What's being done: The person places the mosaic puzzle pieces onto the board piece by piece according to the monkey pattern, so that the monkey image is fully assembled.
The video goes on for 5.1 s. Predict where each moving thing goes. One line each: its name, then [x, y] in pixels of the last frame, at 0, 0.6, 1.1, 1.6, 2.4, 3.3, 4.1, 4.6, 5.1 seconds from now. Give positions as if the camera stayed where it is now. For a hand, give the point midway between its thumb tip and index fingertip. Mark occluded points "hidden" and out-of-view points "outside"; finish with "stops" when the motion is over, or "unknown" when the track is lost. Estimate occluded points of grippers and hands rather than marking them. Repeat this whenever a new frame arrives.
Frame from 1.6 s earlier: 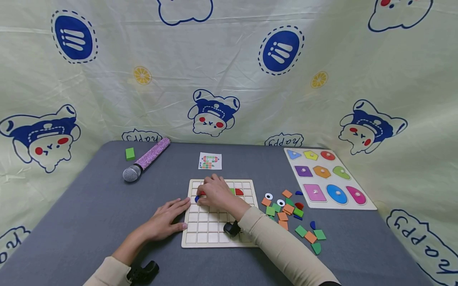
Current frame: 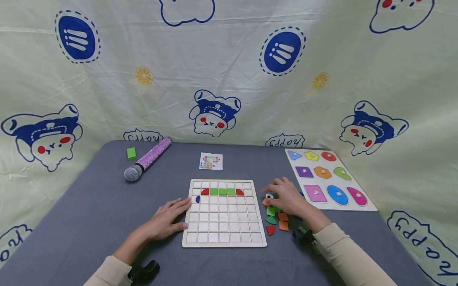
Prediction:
orange square tile: [266, 203] [265, 202] [263, 202] [254, 198] [212, 199] [204, 199] stops
right hand: [270, 196] [272, 199] [273, 201] [263, 198] [224, 198] [216, 198] [227, 194] [255, 195] [272, 196]

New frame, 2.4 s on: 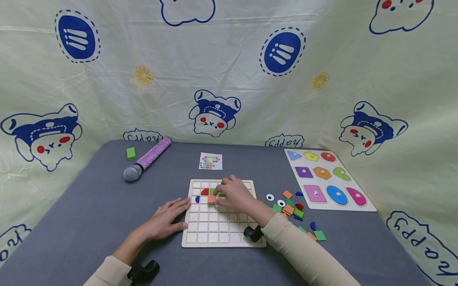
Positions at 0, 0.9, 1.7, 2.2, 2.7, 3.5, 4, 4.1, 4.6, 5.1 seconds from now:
round white eye tile: [270, 197] [270, 197] [270, 197] [270, 197] [270, 197] [270, 198] [265, 197] [260, 197] [232, 202] [216, 200]
right hand: [224, 198] [215, 198] [226, 194] [254, 195] [271, 196] [277, 196] [272, 196] [268, 197] [241, 202] [225, 199]

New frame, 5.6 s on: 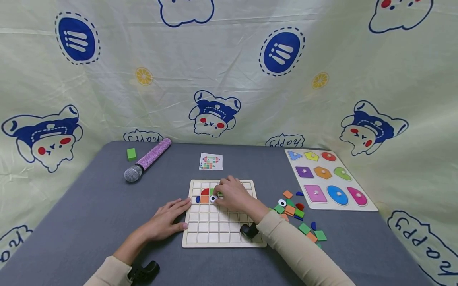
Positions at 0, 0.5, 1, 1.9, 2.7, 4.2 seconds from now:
round white eye tile: [282, 203] [282, 203] [282, 203] [282, 203] [281, 202] [236, 199]
right hand: [222, 199] [222, 199] [238, 199] [285, 200] [288, 200] [244, 199]

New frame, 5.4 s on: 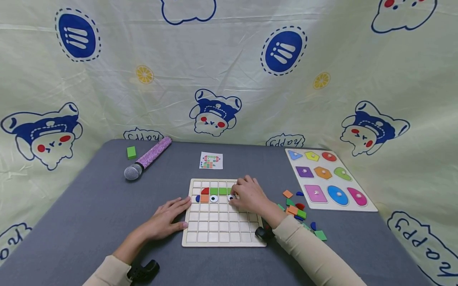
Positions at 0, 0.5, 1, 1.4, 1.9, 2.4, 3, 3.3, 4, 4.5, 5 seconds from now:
orange square tile: [288, 194] [288, 194] [288, 194] [288, 194] [288, 194] [287, 194] [288, 194] [283, 191] [255, 197] [243, 198] [241, 199]
right hand: [239, 199] [240, 199] [254, 193] [275, 191] [293, 192] [295, 192] [296, 193] [292, 192] [265, 198] [253, 198] [251, 198]

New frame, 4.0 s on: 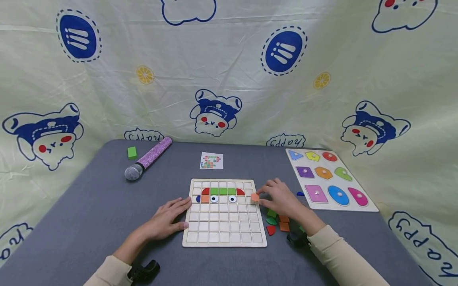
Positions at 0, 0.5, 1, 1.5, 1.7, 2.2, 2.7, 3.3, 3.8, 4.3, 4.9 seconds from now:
orange square tile: [255, 197] [243, 198] stops
right hand: [265, 198] [254, 198] [251, 198] [251, 199] [253, 196] [274, 190] [296, 188] [306, 191] [307, 195] [307, 198] [302, 193]

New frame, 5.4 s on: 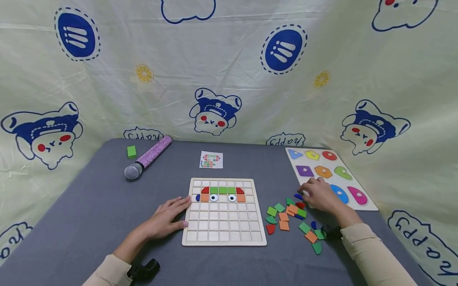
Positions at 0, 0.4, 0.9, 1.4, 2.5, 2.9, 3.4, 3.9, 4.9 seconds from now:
blue semicircle tile: [298, 196] [295, 195] [293, 191] [266, 194] [248, 198] stops
right hand: [306, 193] [301, 194] [298, 192] [273, 194] [256, 197] [257, 198] [265, 198] [277, 209] [279, 227]

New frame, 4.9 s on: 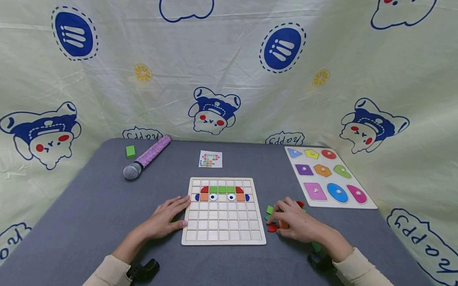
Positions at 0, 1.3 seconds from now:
red quarter-circle tile: [273, 227] [231, 216]
right hand: [278, 226] [241, 216]

